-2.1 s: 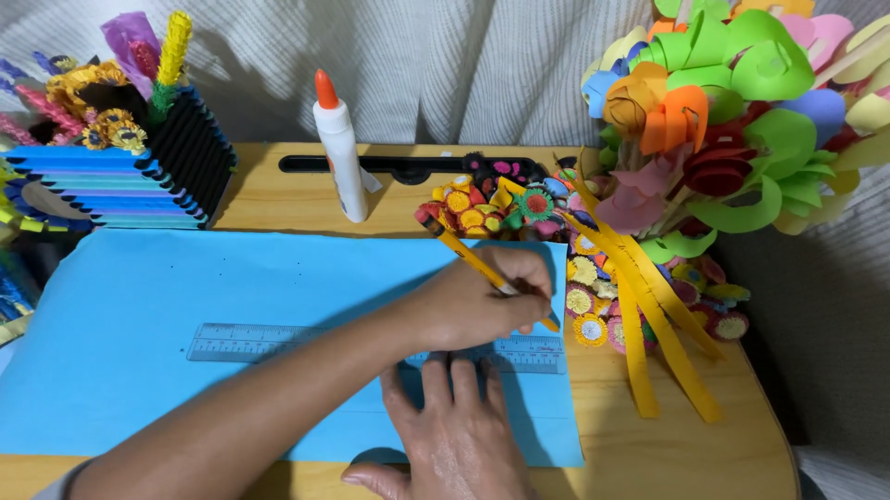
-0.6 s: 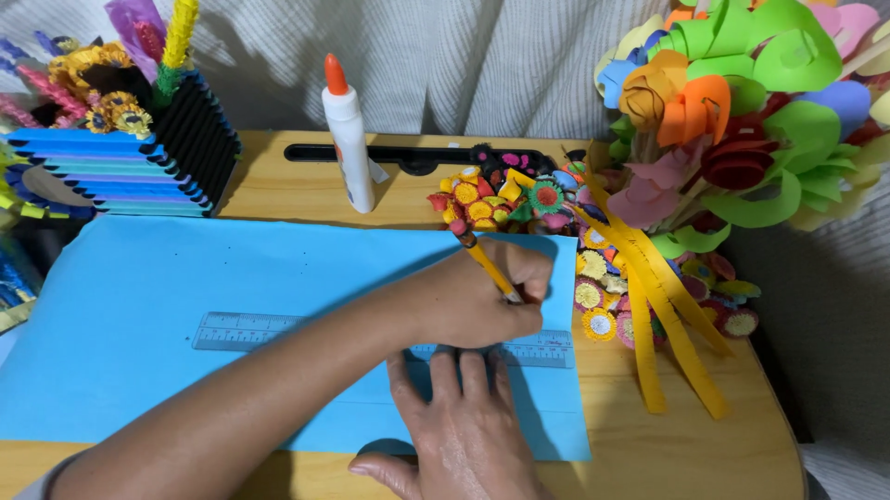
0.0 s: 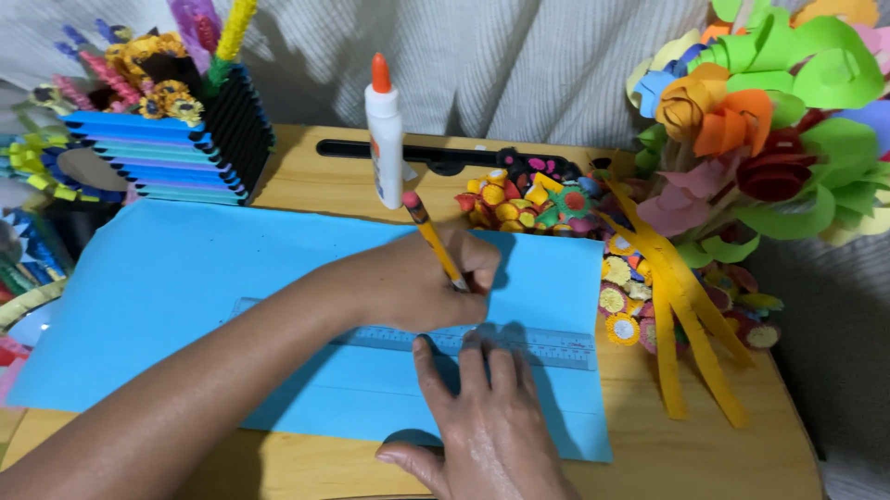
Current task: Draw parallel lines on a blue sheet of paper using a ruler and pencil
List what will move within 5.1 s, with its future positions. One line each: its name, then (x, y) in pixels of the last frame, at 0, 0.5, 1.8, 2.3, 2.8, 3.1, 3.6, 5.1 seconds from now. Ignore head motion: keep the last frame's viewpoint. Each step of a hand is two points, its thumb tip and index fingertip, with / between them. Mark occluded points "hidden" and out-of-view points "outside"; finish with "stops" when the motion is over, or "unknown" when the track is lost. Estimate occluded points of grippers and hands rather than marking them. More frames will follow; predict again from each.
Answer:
yellow pencil: (441, 253) (320, 239) (93, 229) outside (128, 474) outside outside (160, 425)
clear plastic ruler: (412, 336) (405, 333) (402, 333) (400, 332) (395, 346) (377, 388) (391, 357) (393, 350)
light blue sheet of paper: (327, 347) (327, 347) (327, 347) (327, 347) (302, 350) (290, 392) (294, 396) (306, 396)
left hand: (475, 308)/(463, 301) (374, 302)/(352, 289) (183, 283)/(168, 290) (105, 305)/(115, 339) (190, 467)/(203, 397) outside/(171, 456) (179, 487)/(162, 438) (233, 447)/(226, 375)
right hand: (379, 451)/(420, 341) (384, 446)/(413, 342) (386, 445)/(413, 341) (381, 445)/(410, 340) outside/(404, 395) outside/(393, 433) outside/(397, 405) (402, 471)/(413, 392)

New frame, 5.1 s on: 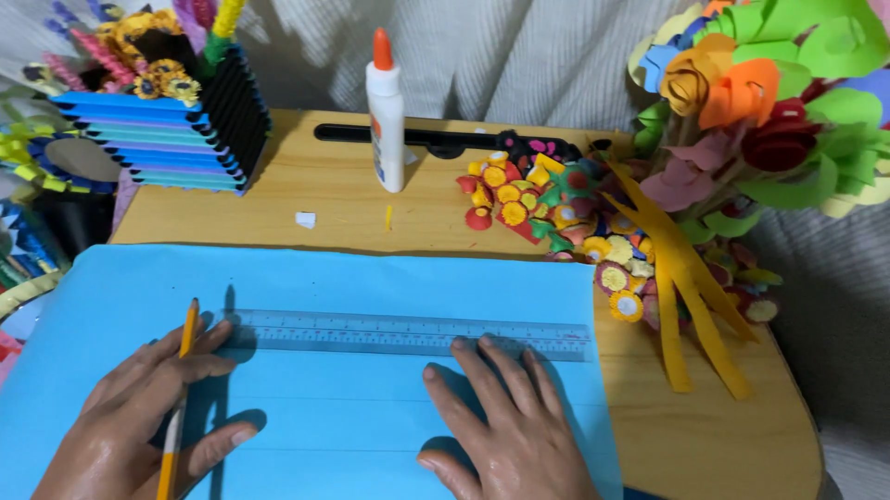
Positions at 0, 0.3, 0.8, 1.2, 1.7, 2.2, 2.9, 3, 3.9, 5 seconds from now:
yellow pencil: (175, 414) (177, 408) (177, 415) (171, 436) (211, 405) (193, 431) (198, 428) (197, 428) (199, 427) (166, 430)
left hand: (249, 434)/(238, 363) (250, 434)/(238, 364) (249, 434)/(238, 366) (249, 431)/(230, 360) (224, 425)/(201, 367) (232, 423)/(188, 392) (244, 428)/(193, 390) (243, 428)/(195, 385) (242, 431)/(192, 390) (212, 435)/(179, 393)
right hand: (419, 452)/(428, 375) (419, 452)/(430, 375) (419, 452)/(430, 376) (428, 451)/(429, 371) (428, 448)/(431, 371) (428, 447)/(431, 370) (428, 448)/(431, 369) (428, 447)/(431, 370) (428, 447)/(431, 367) (341, 471)/(388, 335)

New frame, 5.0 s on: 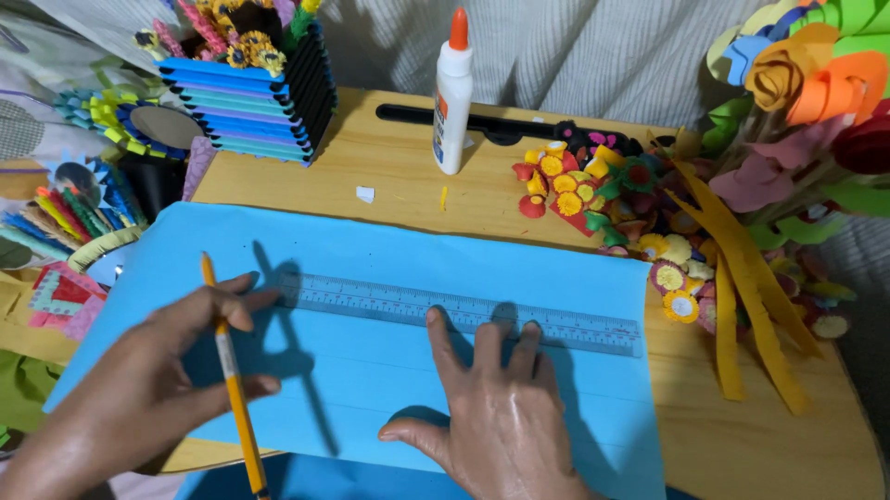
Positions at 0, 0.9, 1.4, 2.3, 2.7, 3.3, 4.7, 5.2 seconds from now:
yellow pencil: (232, 375) (579, 240) (598, 253) (594, 258) (501, 233) (251, 193) (187, 349) (316, 424)
left hand: (271, 385)/(245, 344) (624, 290)/(630, 292) (634, 304)/(640, 302) (616, 305)/(610, 301) (525, 290)/(522, 288) (322, 260)/(322, 275) (249, 314)/(272, 276) (345, 440)/(361, 413)
right hand: (381, 436)/(435, 312) (375, 438)/(452, 331) (377, 442)/(450, 328) (381, 437)/(450, 324) (383, 440)/(441, 309) (380, 435)/(426, 315) (378, 421)/(434, 305) (435, 439)/(471, 345)

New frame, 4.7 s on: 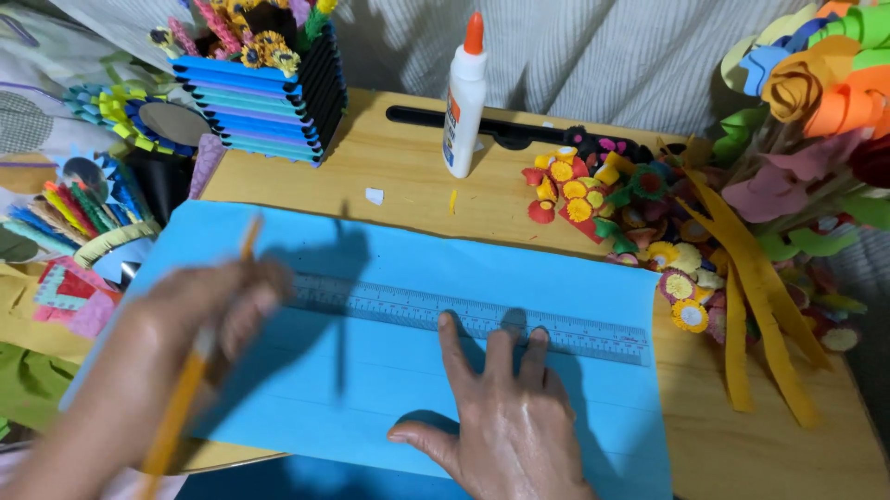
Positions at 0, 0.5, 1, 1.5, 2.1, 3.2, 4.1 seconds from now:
yellow pencil: (197, 361) (327, 440) (336, 468) (315, 434) (254, 367) (220, 387) (197, 388)
light blue sheet of paper: (378, 347) (376, 349) (369, 389) (359, 392) (352, 382) stops
left hand: (261, 325)/(285, 286) (357, 458)/(373, 429) (369, 487)/(379, 477) outside/(348, 459) (294, 384)/(306, 304) (247, 342)/(245, 348) (233, 331)/(236, 333)
right hand: (387, 434)/(446, 317) (445, 454)/(484, 358) (458, 474)/(490, 365) (460, 447)/(485, 353) (458, 448)/(484, 350) (467, 445)/(483, 344) (468, 443)/(483, 342)

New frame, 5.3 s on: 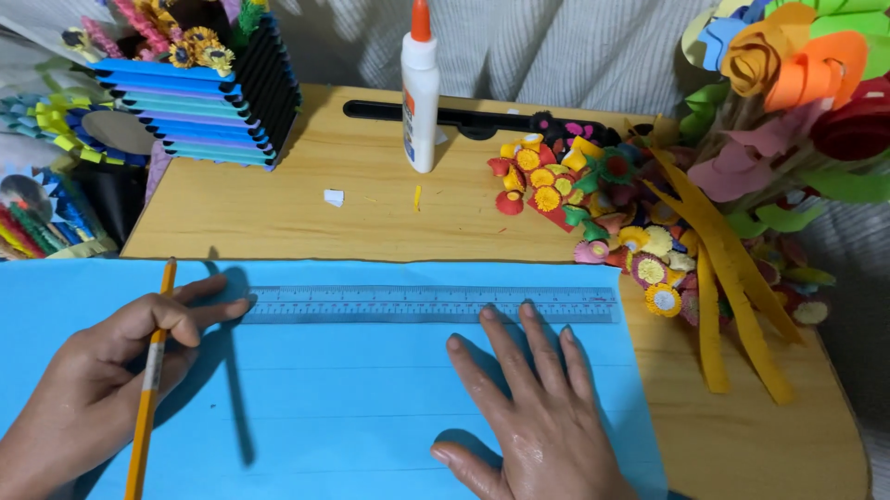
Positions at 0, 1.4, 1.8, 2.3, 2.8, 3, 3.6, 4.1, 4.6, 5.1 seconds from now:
yellow pencil: (150, 382) (151, 417) (161, 416) (174, 409) (200, 281) (472, 229) (556, 228) (564, 235) (580, 236) (461, 227)
left hand: (189, 341)/(193, 353) (184, 342)/(183, 358) (179, 348)/(185, 359) (182, 348)/(188, 358) (394, 276)/(415, 307) (549, 280)/(541, 279) (606, 268)/(609, 265) (613, 273)/(613, 271) (605, 277)/(602, 274) (484, 278)/(488, 279)
right hand: (432, 446)/(450, 342) (443, 439)/(456, 340) (406, 465)/(450, 326) (369, 444)/(409, 310) (360, 455)/(409, 311) (358, 458)/(422, 324) (360, 454)/(437, 342) (358, 455)/(436, 341) (364, 455)/(436, 334) (363, 458)/(414, 311)

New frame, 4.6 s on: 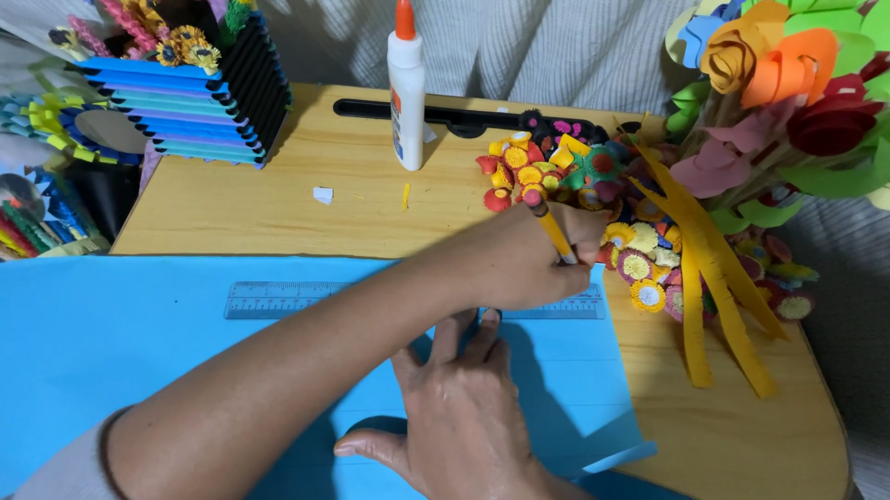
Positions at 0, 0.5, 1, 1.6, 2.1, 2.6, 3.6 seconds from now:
yellow pencil: (555, 232) (434, 222) (217, 228) (77, 234) (83, 236) (149, 437) outside
clear plastic ruler: (413, 300) (421, 307) (425, 303) (413, 302) (413, 300) (410, 303) (601, 389)
light blue sheet of paper: (306, 389) (306, 389) (306, 389) (306, 389) (306, 389) (306, 389) (251, 375)
left hand: (580, 273)/(575, 269) (457, 273)/(460, 274) (293, 275)/(289, 278) (194, 281)/(187, 284) (191, 282)/(185, 282) (197, 389)/(221, 343) (40, 483)/(76, 421)
right hand: (341, 451)/(414, 331) (340, 454)/(391, 307) (347, 453)/(387, 310) (345, 450)/(385, 310) (345, 448)/(385, 310) (361, 440)/(397, 316) outside/(623, 405)

